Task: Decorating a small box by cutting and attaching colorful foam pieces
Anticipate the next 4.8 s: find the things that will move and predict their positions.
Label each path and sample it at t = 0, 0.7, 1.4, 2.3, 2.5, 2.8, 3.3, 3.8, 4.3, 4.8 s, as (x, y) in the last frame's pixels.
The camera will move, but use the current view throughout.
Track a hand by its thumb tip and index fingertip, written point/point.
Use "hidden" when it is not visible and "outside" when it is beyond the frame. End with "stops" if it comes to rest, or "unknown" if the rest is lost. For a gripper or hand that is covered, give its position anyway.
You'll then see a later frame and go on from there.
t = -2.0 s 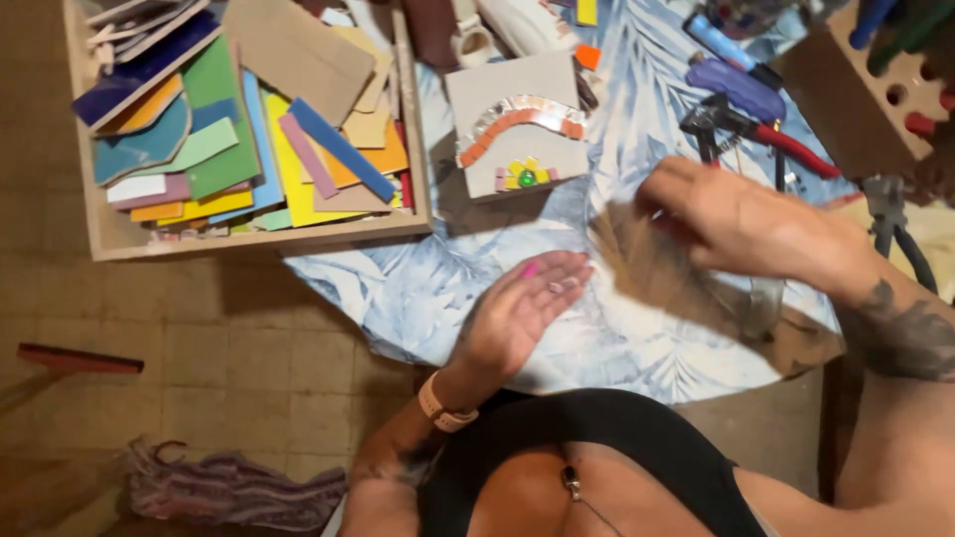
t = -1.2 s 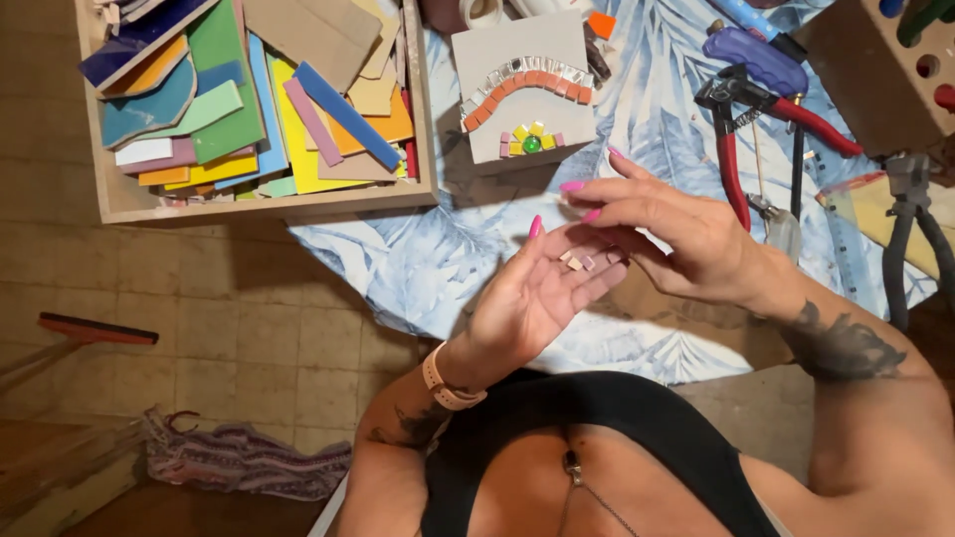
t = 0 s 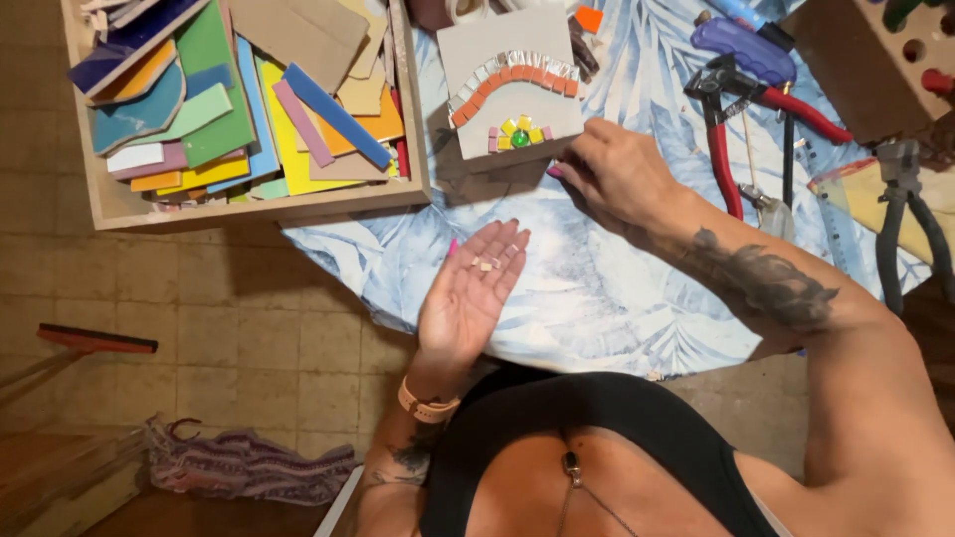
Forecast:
small pink mosaic piece: hidden hidden (495, 94) (482, 98) (481, 100) (482, 105) (485, 111) stops
small pink mosaic piece: (477, 261) (489, 253) (489, 241) (490, 246) (493, 245) (492, 245) (495, 245) (497, 245) stops
small beige-backed mosaic piece: (485, 267) (496, 259) (495, 248) (494, 250) (497, 250) (496, 250) (499, 250) (502, 252) stops
left hand: (452, 247)/(495, 223) (472, 238)/(516, 220) (482, 231)/(519, 213) (482, 235)/(519, 217) (484, 234)/(519, 220) (485, 235)/(520, 219) (490, 237)/(522, 222) (491, 238)/(524, 222) (489, 232)/(525, 220) (498, 235)/(534, 220)
right hand: (560, 168)/(574, 155) (500, 89)/(502, 86) (505, 93)/(497, 80) (489, 93)/(477, 91) (486, 99)/(474, 99) (486, 93)/(476, 101) (489, 103)/(477, 105) stops

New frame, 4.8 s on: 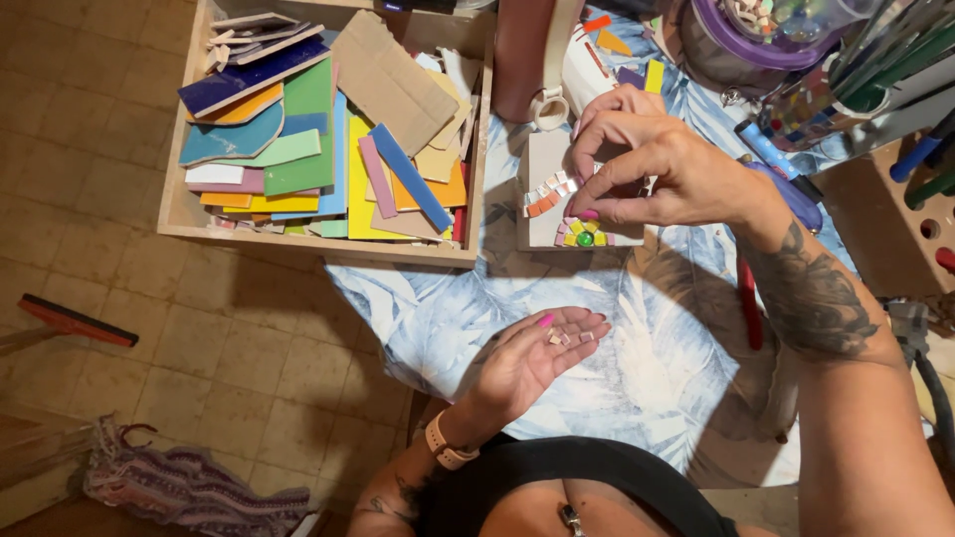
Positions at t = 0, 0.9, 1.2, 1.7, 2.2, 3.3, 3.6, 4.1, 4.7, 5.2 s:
small pink mosaic piece: (552, 334) (558, 329) (574, 325) (594, 317) (600, 314) (621, 299) (615, 296) (617, 296) (591, 210) (588, 207)
small pink mosaic piece: hidden hidden (600, 335) (627, 334) hidden hidden hidden hidden hidden hidden
small pink mosaic piece: (586, 336) (596, 331) (630, 328) (658, 324) hidden hidden hidden hidden (613, 329) (610, 324)
small beige-backed mosaic piece: (555, 340) (561, 337) (586, 338) (611, 335) (615, 332) (592, 347) (588, 347) (586, 340) (578, 337) (576, 332)
left hand: (550, 324)/(586, 316) (557, 315)/(597, 304) (551, 304)/(621, 290) (570, 298)/(645, 280) (568, 296)/(643, 275) (547, 311)/(620, 296) (546, 315)/(620, 297) (549, 311)/(615, 291) (551, 302)/(614, 297) (555, 297)/(613, 296)
right hand: (582, 217)/(569, 215) (599, 202)/(587, 195) (697, 193)/(689, 182) (692, 336)/(687, 313) (621, 348)/(635, 316) (628, 307)/(634, 300) (629, 321)/(640, 293) (623, 303)/(631, 292) (587, 213)/(594, 204) (603, 204)/(592, 197)

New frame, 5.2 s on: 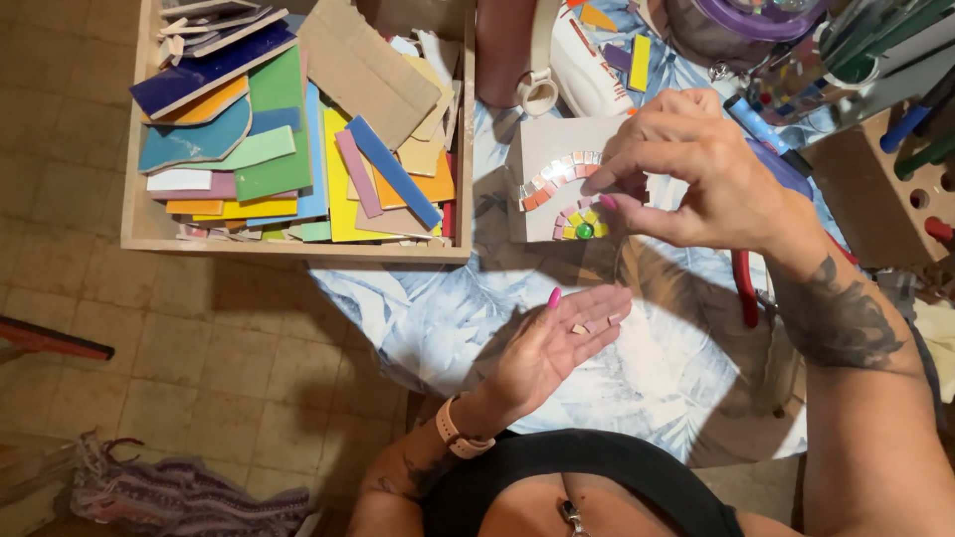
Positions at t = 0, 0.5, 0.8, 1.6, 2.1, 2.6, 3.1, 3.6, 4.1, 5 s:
small pink mosaic piece: hidden hidden hidden hidden (596, 324) (619, 324) (615, 325) (625, 234) (606, 203) (597, 200)
small pink mosaic piece: (613, 319) (614, 319) (613, 318) (612, 317) (625, 318) (661, 323) (634, 319) (612, 316) (606, 313) (609, 309)
small beige-backed mosaic piece: (579, 330) (578, 327) (578, 327) (579, 328) (586, 329) (613, 336) (606, 334) (579, 326) (574, 319) (577, 317)
left hand: (555, 295)/(614, 289) (559, 292)/(616, 289) (561, 294)/(615, 289) (561, 294)/(616, 289) (569, 299)/(627, 286) (572, 299)/(653, 279) (565, 303)/(636, 275) (549, 290)/(611, 269) (556, 280)/(613, 272) (563, 276)/(619, 272)
right hand: (605, 199)/(592, 193) (593, 203)/(591, 197) (593, 205)/(594, 199) (589, 205)/(589, 199) (667, 179)/(660, 174) (680, 322)/(684, 309) (621, 333)/(636, 314) (632, 236)/(647, 229) (619, 207)/(625, 196) (614, 201)/(610, 190)

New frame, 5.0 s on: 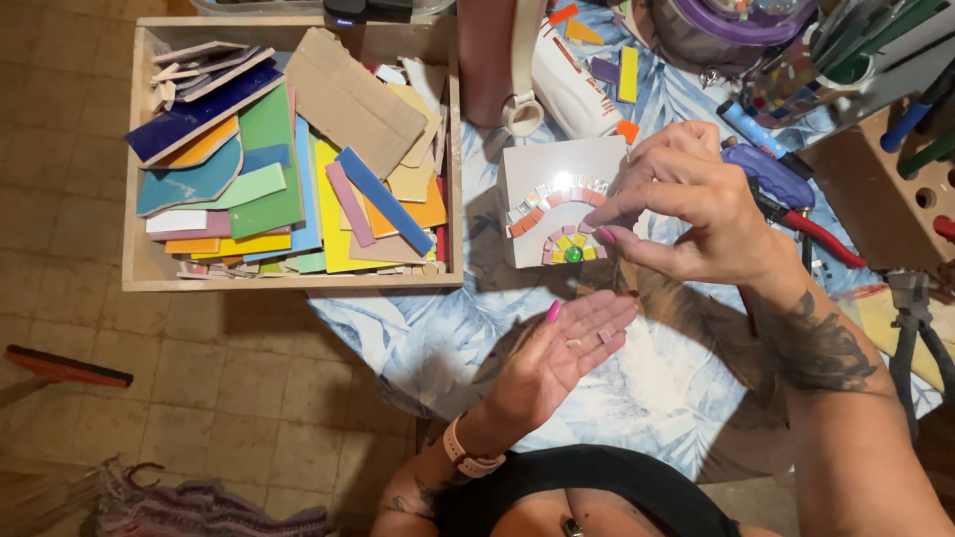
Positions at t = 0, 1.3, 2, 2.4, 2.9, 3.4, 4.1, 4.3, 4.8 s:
small pink mosaic piece: (604, 334) (605, 334) (640, 362) (636, 352) hidden hidden (623, 353) hidden hidden
small beige-backed mosaic piece: (573, 343) (575, 340) (602, 372) (597, 362) (590, 346) (621, 345) (611, 349) stops
left hand: (556, 303)/(614, 295) (560, 304)/(617, 293) (566, 346)/(636, 304) (558, 325)/(630, 295) (549, 309)/(621, 285) (557, 326)/(624, 297) stops
right hand: (599, 232)/(594, 220) (594, 239)/(596, 224) (659, 371)/(661, 347) (647, 363)/(650, 343) (595, 355)/(600, 322) (628, 329)/(642, 322) (630, 372)/(635, 341) (622, 354)/(626, 338) (638, 359)/(638, 338)

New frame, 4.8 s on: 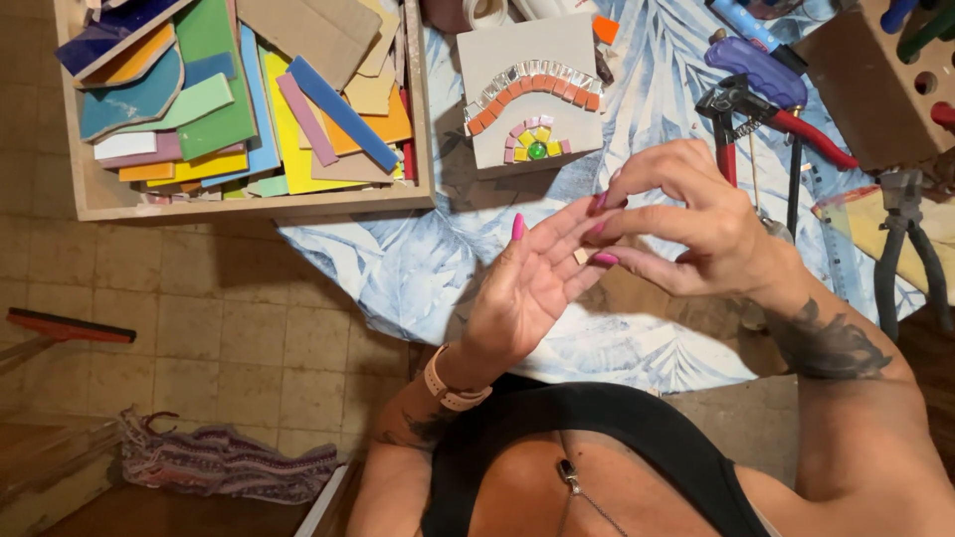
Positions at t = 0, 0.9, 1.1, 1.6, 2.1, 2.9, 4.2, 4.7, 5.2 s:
small pink mosaic piece: hidden (598, 228) (604, 159) (568, 127) stops
left hand: (517, 224)/(590, 198) (533, 231)/(602, 209) (528, 228)/(595, 210) (540, 221)/(599, 214) stops
right hand: (599, 250)/(598, 229) (596, 224)/(611, 215) (613, 168)/(618, 156) (575, 127)/(567, 108) (571, 123)/(568, 106) (571, 118)/(565, 108) (567, 123)/(567, 112) (575, 116)/(570, 117) (577, 120)/(573, 119)

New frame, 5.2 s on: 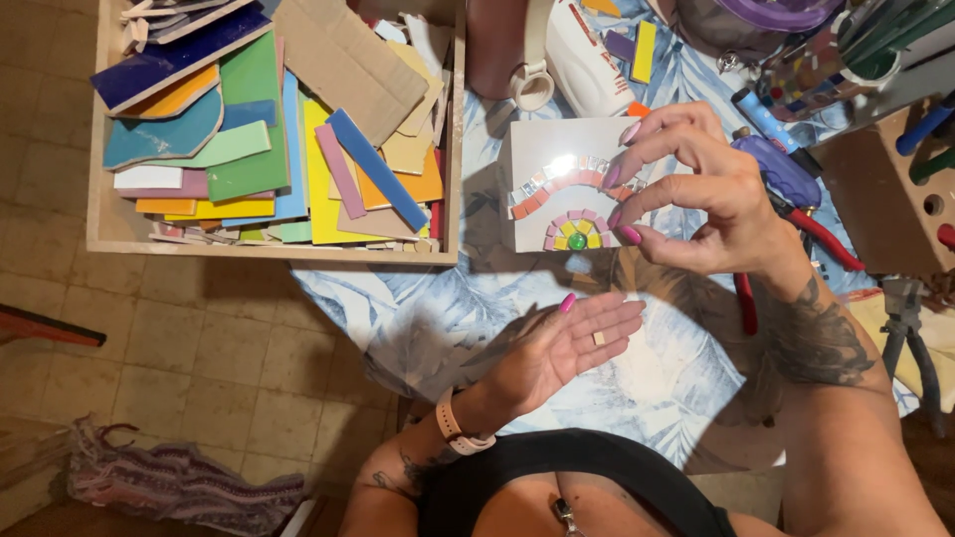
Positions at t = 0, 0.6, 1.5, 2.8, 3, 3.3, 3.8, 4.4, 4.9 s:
left hand: (570, 300)/(624, 296) (576, 314)/(627, 306) (540, 305)/(605, 286) (626, 392)/(672, 376) (647, 390)/(673, 376) (631, 392)/(668, 368) (647, 396)/(670, 364) (648, 397)/(664, 362) (652, 397)/(661, 366)
right hand: (623, 220)/(620, 220) (726, 255)/(719, 239) (617, 356)/(645, 331) (679, 327)/(686, 316) (684, 321)/(687, 312) (675, 329)/(682, 313) (698, 317)/(718, 308) (739, 94)/(740, 96) (720, 67)/(723, 62)

